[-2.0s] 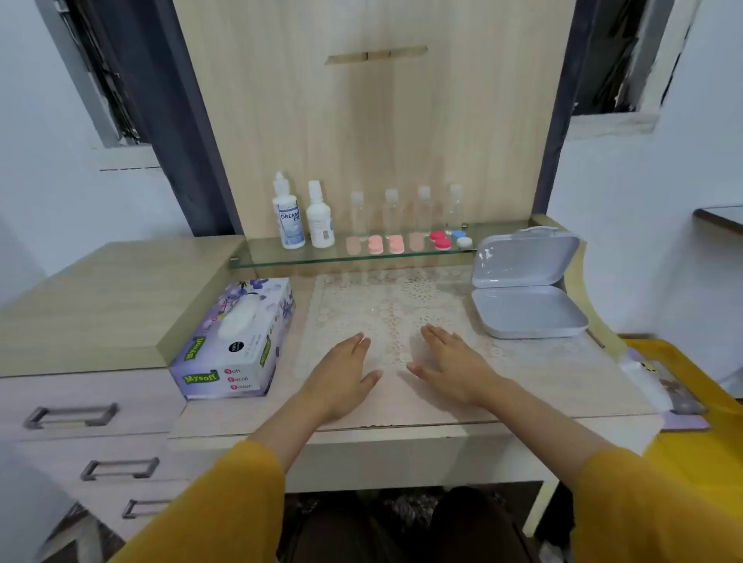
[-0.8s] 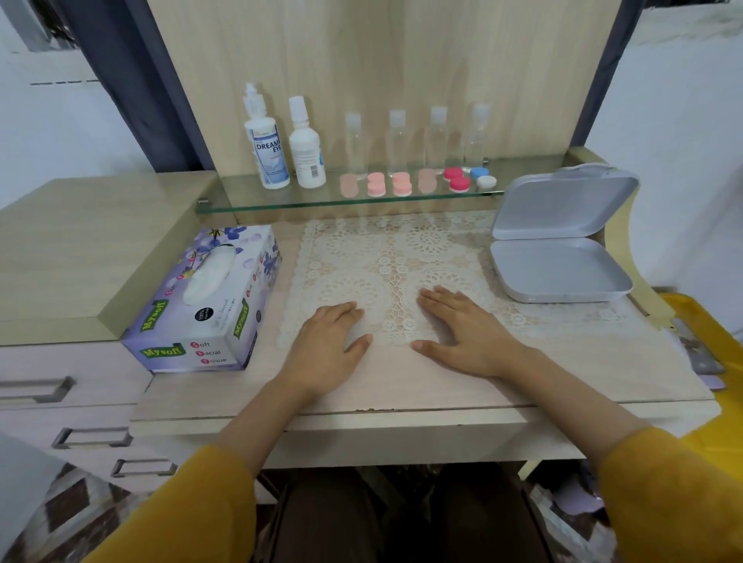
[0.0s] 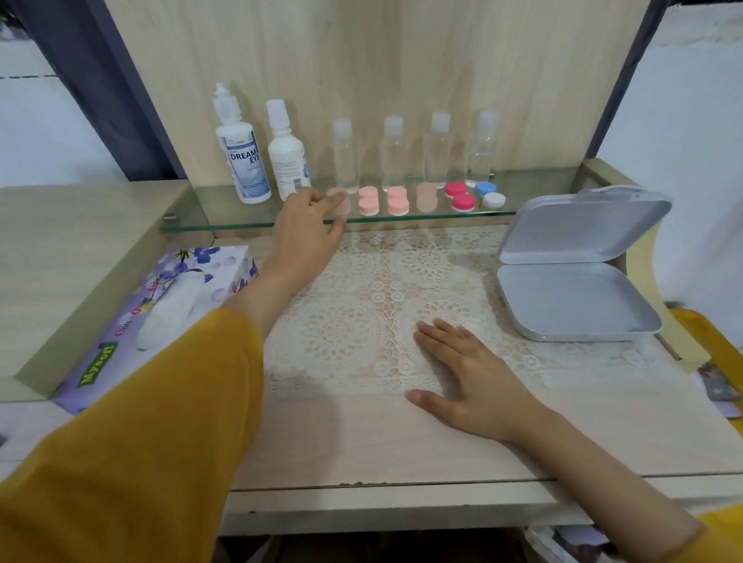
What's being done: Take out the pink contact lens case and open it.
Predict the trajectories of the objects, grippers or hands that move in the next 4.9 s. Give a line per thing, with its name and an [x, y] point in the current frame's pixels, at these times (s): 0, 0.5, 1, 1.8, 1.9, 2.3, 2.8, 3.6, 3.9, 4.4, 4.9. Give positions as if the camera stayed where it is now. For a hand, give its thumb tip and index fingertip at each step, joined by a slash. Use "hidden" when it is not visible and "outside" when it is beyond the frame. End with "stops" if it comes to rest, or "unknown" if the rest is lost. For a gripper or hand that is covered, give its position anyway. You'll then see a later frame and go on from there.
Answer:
clear contact lens case base: [341, 207] [351, 256] [362, 312] [388, 388] [389, 387] [386, 383] [385, 384] stops
pale pink lens case cap: [342, 208] [334, 208] [354, 317] [375, 388] [376, 387] [373, 383] [371, 383] [371, 383] [368, 383] [333, 384] [339, 391]
pale pink lens case cap: [338, 193] [352, 241] [369, 299] [401, 382] [402, 381] [400, 377] [398, 379] stops
left hand: [340, 211]/[337, 188] [343, 199]/[336, 199] [362, 315]/[360, 294] [371, 395]/[379, 361] [376, 394]/[386, 360] [376, 387]/[380, 366] [385, 393]/[383, 371] [380, 388]/[382, 366] [390, 394]/[376, 372] [354, 395]/[346, 363] [383, 388]/[379, 360]
right hand: [409, 393]/[411, 323] [406, 394]/[409, 324] [407, 396]/[410, 325] [391, 392]/[390, 365] [394, 390]/[388, 363] [398, 385]/[395, 367] [394, 389]/[392, 372] [393, 389]/[392, 371] [388, 393]/[391, 373] [395, 387]/[394, 369] [389, 396]/[389, 370]

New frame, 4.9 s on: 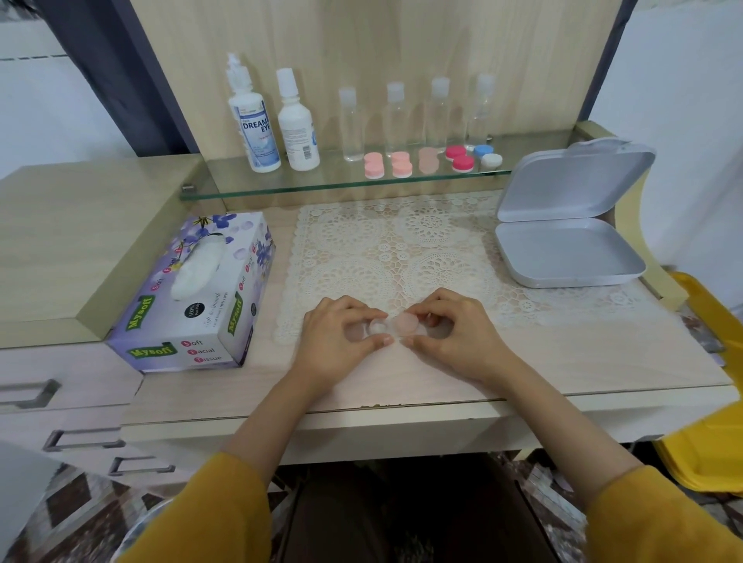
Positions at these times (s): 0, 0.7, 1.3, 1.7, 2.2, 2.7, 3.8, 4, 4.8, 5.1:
clear contact lens case base: [391, 327] [392, 329] [390, 329] [389, 330] [389, 330] [390, 330] [393, 328] [393, 327] [517, 269] [590, 246]
pale pink lens case cap: [405, 324] [407, 325] [405, 326] [405, 327] [405, 327] [405, 326] hidden hidden [432, 325] [432, 325]
left hand: [394, 331]/[389, 308] [395, 333]/[390, 311] [395, 332]/[388, 311] [394, 334]/[389, 311] [395, 335]/[388, 312] [395, 334]/[388, 311] [396, 334]/[387, 309] [395, 335]/[386, 308] [435, 305]/[425, 281] [470, 321]/[449, 284]
right hand: [400, 338]/[399, 316] [402, 330]/[396, 315] [403, 327]/[396, 315] [402, 324]/[405, 320] [405, 323]/[404, 320] [403, 322]/[404, 317] [402, 330]/[403, 304] [396, 331]/[397, 305] [513, 275]/[517, 260] [573, 250]/[581, 236]

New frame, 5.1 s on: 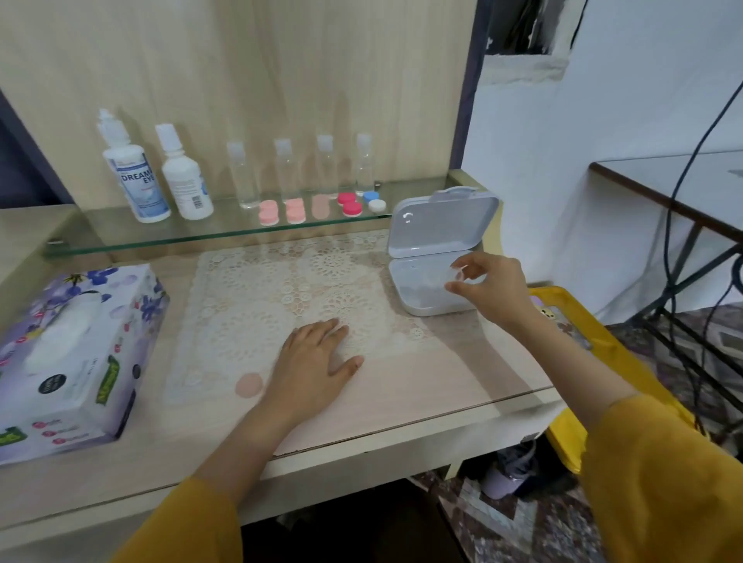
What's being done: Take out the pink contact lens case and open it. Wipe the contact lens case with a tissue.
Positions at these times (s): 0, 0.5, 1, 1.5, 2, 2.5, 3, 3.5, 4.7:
clear contact lens case base: [460, 276] [456, 272] [457, 273] [459, 272] [341, 327] [288, 370] stops
white tissue: [60, 332] [60, 332] [60, 332] [60, 332] [60, 332] [60, 332] [60, 332] [78, 314] [61, 327]
left hand: [361, 355]/[348, 320] [359, 356]/[347, 320] [359, 356]/[347, 319] [358, 355]/[347, 321] [277, 330]/[280, 320] [226, 365]/[227, 338] [175, 331]/[183, 324] [56, 334]/[69, 316] [48, 289]/[26, 303]
right hand: [447, 281]/[452, 269] [458, 282]/[446, 264] [466, 280]/[447, 264] [460, 284]/[451, 264] [336, 329]/[342, 312] [294, 375]/[301, 349] [290, 381]/[303, 333] stops

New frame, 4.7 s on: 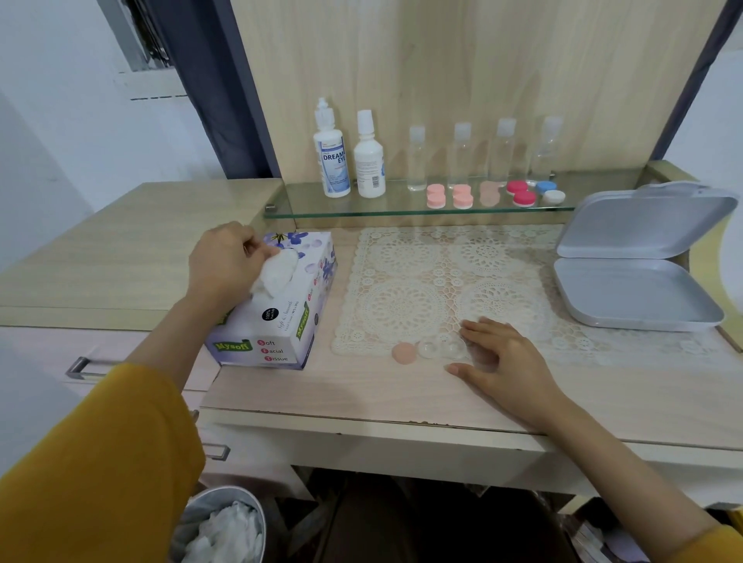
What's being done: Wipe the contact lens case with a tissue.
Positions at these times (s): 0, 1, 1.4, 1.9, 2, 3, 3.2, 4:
clear contact lens case base: [440, 348] [440, 348] [438, 349] [457, 347] [457, 346] [453, 348] stops
white tissue: [276, 273] [329, 277] [386, 309] [429, 354] [431, 354] [428, 344] stops
left hand: [273, 242]/[258, 251] [320, 260]/[321, 251] [375, 294]/[382, 287] [419, 336]/[426, 327] [417, 337]/[427, 338] [439, 354]/[440, 347] stops
right hand: [444, 362]/[458, 319] [445, 360]/[449, 329] [446, 359]/[449, 333] [457, 354]/[454, 334] [455, 354]/[452, 333] [458, 354]/[452, 338] stops

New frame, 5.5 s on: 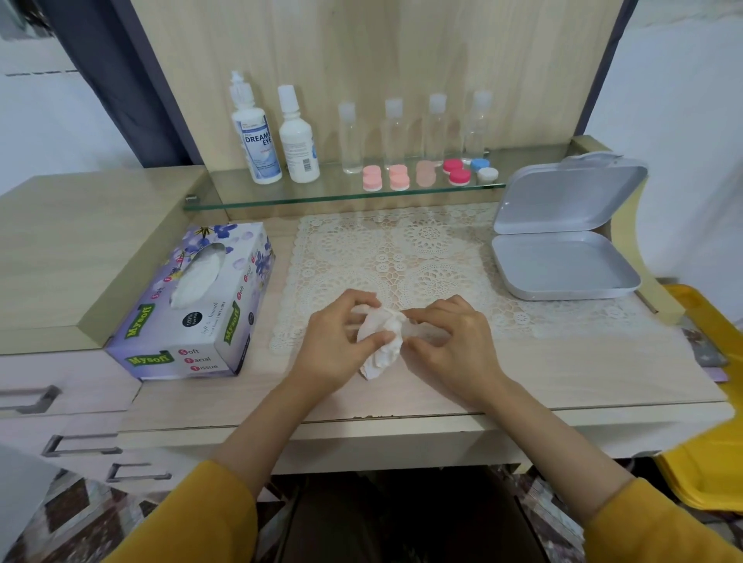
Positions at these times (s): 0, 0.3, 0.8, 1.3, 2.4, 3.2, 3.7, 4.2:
clear contact lens case base: [406, 329] [397, 327] [373, 324] [389, 335] [390, 341] [390, 340] [388, 331] [389, 329]
white tissue: [381, 340] [383, 341] [423, 336] [426, 335] [417, 337] [411, 330] [415, 320] [416, 349]
left hand: [393, 332]/[386, 306] [392, 329]/[394, 310] [378, 339]/[378, 309] [390, 349]/[386, 323] [390, 352]/[388, 328] [390, 353]/[387, 328] [388, 344]/[384, 320] [385, 320]/[386, 324]
right hand: [407, 333]/[398, 316] [399, 325]/[393, 314] [437, 315]/[441, 315] [398, 321]/[411, 323] [408, 345]/[405, 338] [406, 338]/[404, 340] [420, 328]/[411, 324] [410, 324]/[402, 305]

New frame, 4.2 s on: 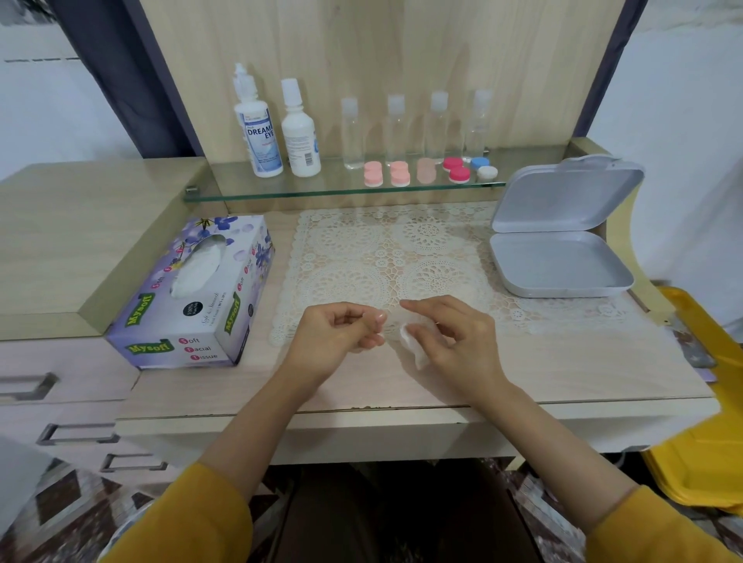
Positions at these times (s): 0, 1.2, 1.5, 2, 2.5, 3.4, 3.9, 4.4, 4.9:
clear contact lens case base: [389, 322] [421, 303] [415, 304] [410, 314] [406, 319] [406, 324] [403, 323] [396, 316] [386, 302]
white tissue: [414, 342] [392, 335] [379, 334] [370, 339] [375, 338] [374, 340] [371, 340] [376, 332] [406, 338]
left hand: [385, 313]/[385, 317] [381, 323]/[376, 305] [376, 317]/[388, 306] [382, 316]/[387, 306] [386, 318]/[393, 307] [386, 322]/[389, 327] [386, 319]/[390, 323] [395, 313]/[393, 291] [382, 303]/[384, 285]
right hand: [409, 317]/[402, 299] [427, 301]/[429, 286] [428, 303]/[420, 283] [419, 317]/[418, 305] [412, 323]/[405, 312] [412, 324]/[405, 313] [407, 324]/[402, 313] [382, 336]/[403, 326] [418, 333]/[427, 326]

